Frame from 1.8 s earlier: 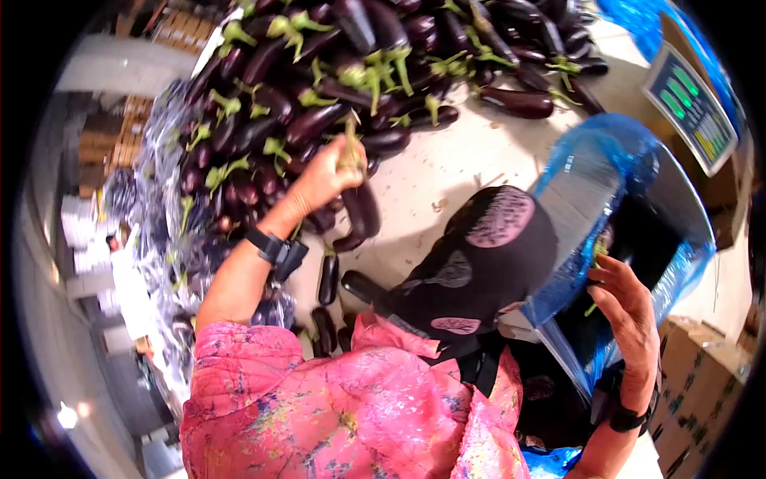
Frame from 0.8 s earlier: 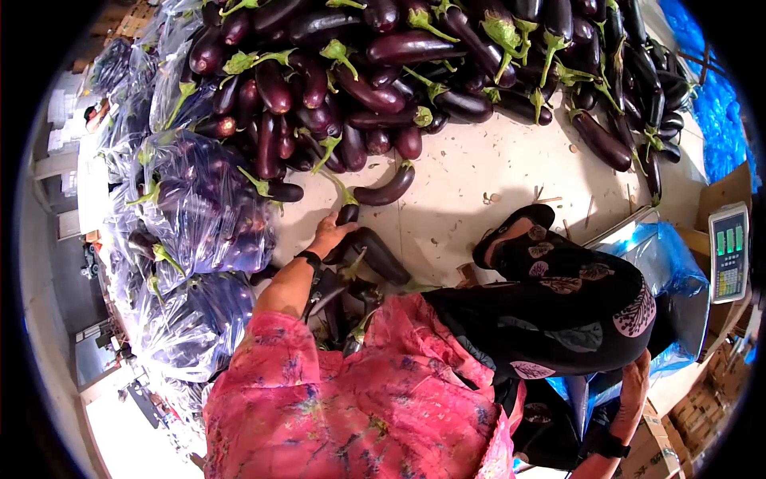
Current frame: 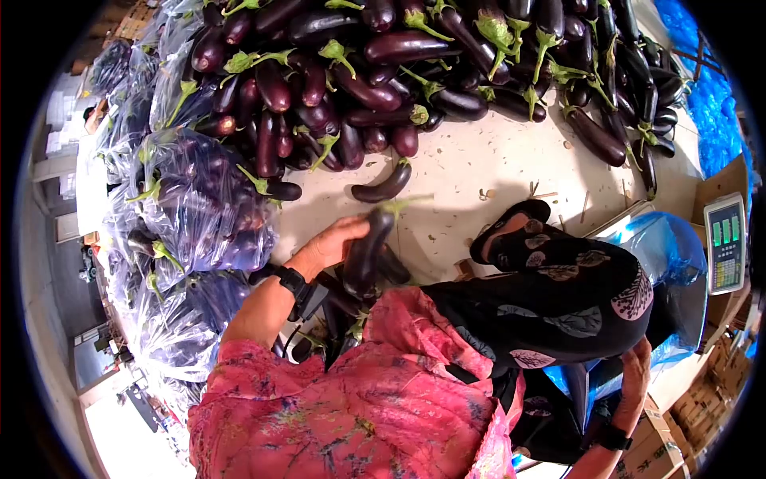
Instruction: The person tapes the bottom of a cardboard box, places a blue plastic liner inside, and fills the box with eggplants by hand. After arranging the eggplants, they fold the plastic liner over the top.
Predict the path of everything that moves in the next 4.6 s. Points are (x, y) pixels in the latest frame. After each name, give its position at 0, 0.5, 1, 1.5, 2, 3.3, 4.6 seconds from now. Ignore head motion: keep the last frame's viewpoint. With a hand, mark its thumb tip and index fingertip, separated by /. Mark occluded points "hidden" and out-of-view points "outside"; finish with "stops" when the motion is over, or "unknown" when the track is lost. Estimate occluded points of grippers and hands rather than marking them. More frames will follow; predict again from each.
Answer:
slim dark eggplant: (367, 249) (401, 244) stops
curved purple eggplant: (385, 187) (403, 179) (384, 201) (370, 255) (370, 255) (370, 255) hidden
small dark eggplant: (281, 190) (281, 190) (281, 190) (281, 190) (302, 190) hidden hidden
left hand: (366, 225)/(382, 230) (405, 197)/(397, 184) (367, 183)/(392, 183) (319, 225)/(324, 221) (292, 186)/(287, 186) (336, 189)/(336, 189) (353, 266)/(352, 261)

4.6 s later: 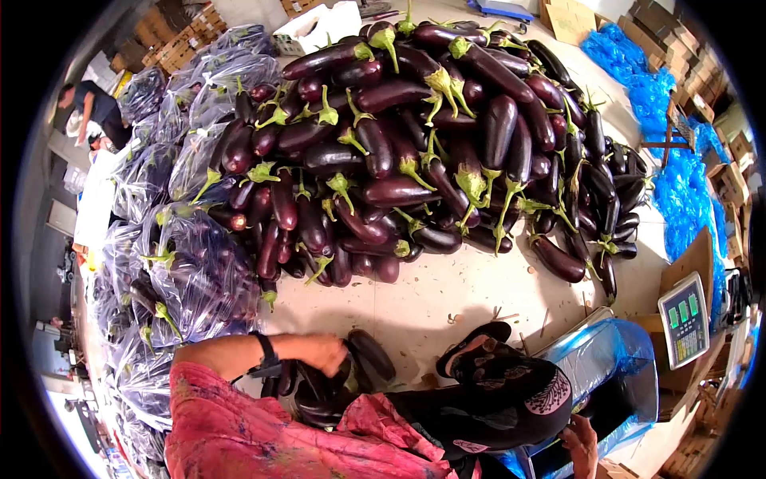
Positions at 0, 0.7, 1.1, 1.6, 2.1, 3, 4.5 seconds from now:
thick glossy eggplant: (499, 131) (499, 131) (499, 131) (518, 146) (642, 431) (576, 457) hidden
left hand: (333, 370)/(333, 366) (457, 201)/(447, 199) (471, 187)/(453, 172) (517, 162)/(509, 144) (631, 399)/(660, 408) (591, 420)/(603, 433) (526, 176)/(535, 164)
right hand: (567, 433)/(571, 419) (567, 435)/(573, 421) (568, 432)/(572, 421) (601, 426)/(604, 417) (617, 439)/(619, 431) (615, 449)/(619, 441) (581, 443)/(598, 425)

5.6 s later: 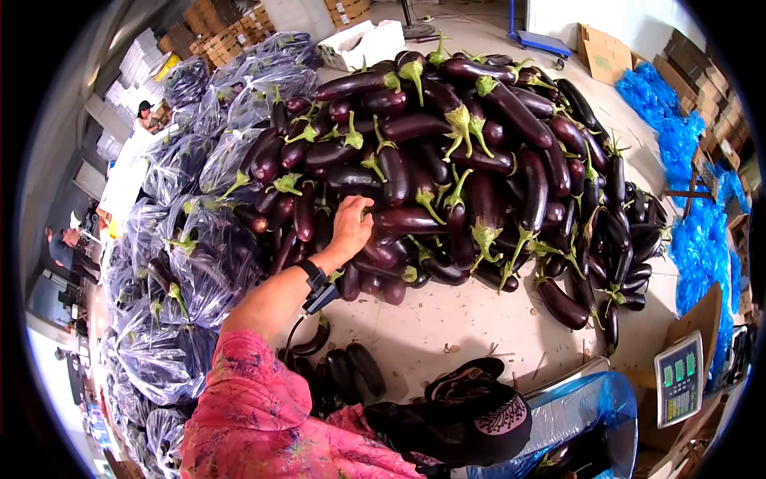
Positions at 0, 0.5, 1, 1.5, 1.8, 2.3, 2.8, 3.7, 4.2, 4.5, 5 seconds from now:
plump dark purple eggplant: (270, 158) (269, 151) (341, 258) (493, 324) (604, 429) outside (505, 478) (512, 474) (520, 472) (512, 461) (514, 464)
purple eggplant with broad calyx: hidden hidden hidden hidden (575, 454) (575, 454) (575, 454) (575, 454) (575, 454) (575, 454) (592, 475)
left hand: (368, 217)/(370, 204) (275, 160)/(260, 155) (320, 273)/(356, 259) (479, 318)/(513, 289) (624, 432)/(621, 394) outside/(591, 457) outside/(548, 459) outside/(556, 449) outside/(572, 450) (530, 471)/(563, 448) outside
right hand: outside/(567, 472) outside/(562, 475) outside/(564, 475) outside/(569, 471) outside/(564, 478) (538, 472)/(546, 474) (545, 472)/(550, 472) (545, 473)/(553, 473) (557, 474)/(564, 471) (551, 471)/(563, 470) (539, 476)/(547, 474)

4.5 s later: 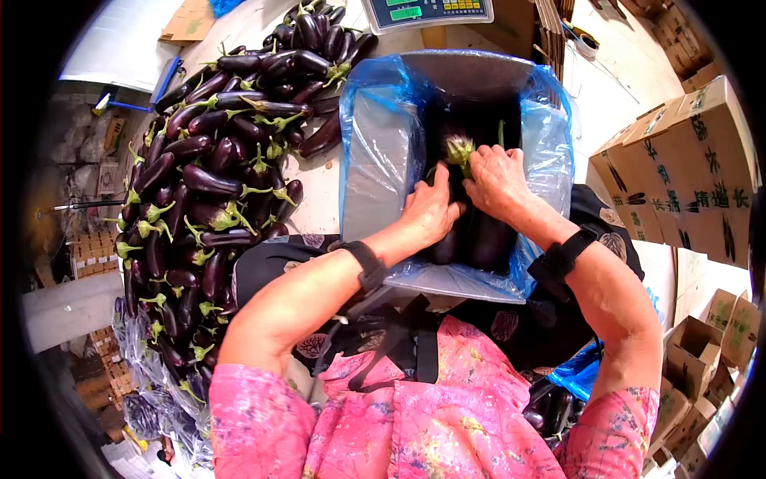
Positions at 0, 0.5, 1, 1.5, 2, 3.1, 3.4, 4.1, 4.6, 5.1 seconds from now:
plump dark purple eggplant: (444, 230) (443, 231) (443, 231) (443, 231) (443, 231) (441, 210) (435, 210) (431, 201) (425, 205) (428, 218)
purple eggplant with broad calyx: (454, 132) (452, 137) (449, 127) (444, 119) (443, 120) (409, 123) (414, 117) (420, 120) (423, 115) (442, 142)
left hand: (456, 212)/(439, 164) (449, 206)/(472, 163) (445, 170)/(474, 133) (438, 168)/(459, 146) (436, 171)/(466, 142) (416, 134)/(441, 104) (421, 130)/(440, 98) (424, 132)/(441, 100) (428, 130)/(444, 97) (451, 181)/(468, 166)
right hand: (470, 184)/(474, 166) (468, 203)/(467, 191) (501, 175)/(499, 150) (536, 159)/(537, 130) (531, 162)/(531, 133) (442, 238)/(469, 197) (422, 251)/(463, 199) (421, 230)/(453, 198) (420, 250)/(454, 198) (464, 234)/(460, 218)

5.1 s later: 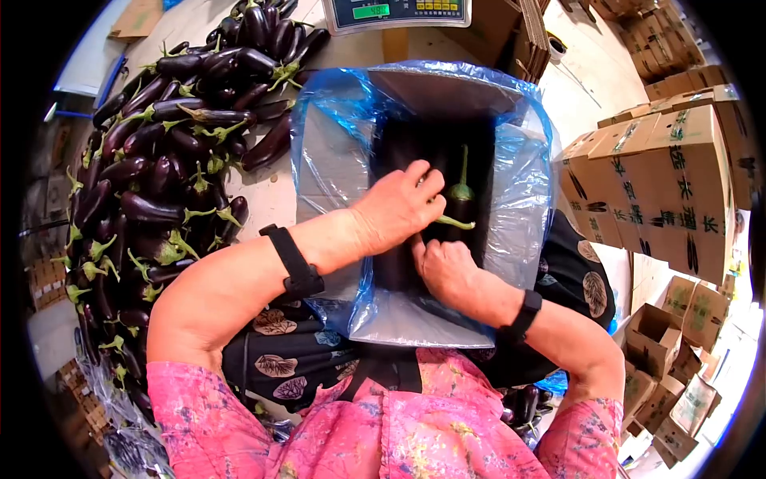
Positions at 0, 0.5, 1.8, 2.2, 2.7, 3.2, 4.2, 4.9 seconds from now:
long dark purple eggplant: hidden hidden hidden hidden (142, 217) (145, 207) (127, 184) (353, 201)
left hand: (418, 214)/(438, 199) (400, 213)/(437, 190) (387, 200)/(433, 171) (344, 204)/(374, 151) (225, 267)/(224, 256) (150, 200)/(131, 217) (128, 185)/(134, 183) (351, 249)/(380, 165)
right hand: (429, 264)/(424, 246) (443, 226)/(444, 221) (404, 227)/(417, 229) (420, 237)/(439, 239) (426, 230)/(441, 227) (428, 238)/(432, 224) (435, 221)/(438, 209) (494, 215)/(495, 202)

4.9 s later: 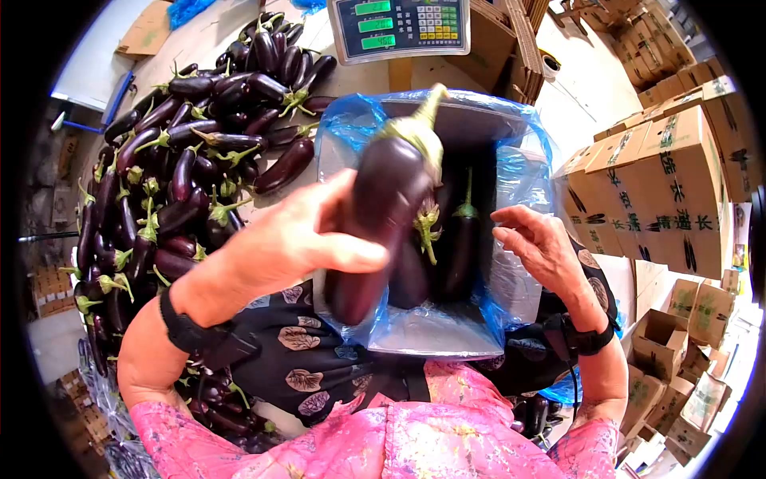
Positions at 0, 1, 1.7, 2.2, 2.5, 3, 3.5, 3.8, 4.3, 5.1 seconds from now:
long dark purple eggplant: (375, 222) (463, 224) (459, 195) stops
purple eggplant with long green stem: (183, 174) (183, 174) (183, 174) (183, 174) (183, 174) (183, 174) (183, 174) (184, 174) (200, 199) (211, 257)
left hand: (379, 261)/(398, 189) (456, 230)/(481, 202) (431, 215)/(442, 180) (285, 225)/(290, 218) (290, 265)/(292, 259) (291, 282)/(292, 274) (220, 273)/(219, 257) (186, 198)/(169, 189) (178, 213)/(195, 202) (162, 254)/(189, 233)
right hand: (498, 231)/(498, 219) (466, 293)/(474, 278) (477, 261)/(476, 237) (479, 236)/(478, 214) (476, 236)/(475, 212) (464, 254)/(452, 234) (444, 261)/(432, 252) (447, 265)/(444, 258) stops

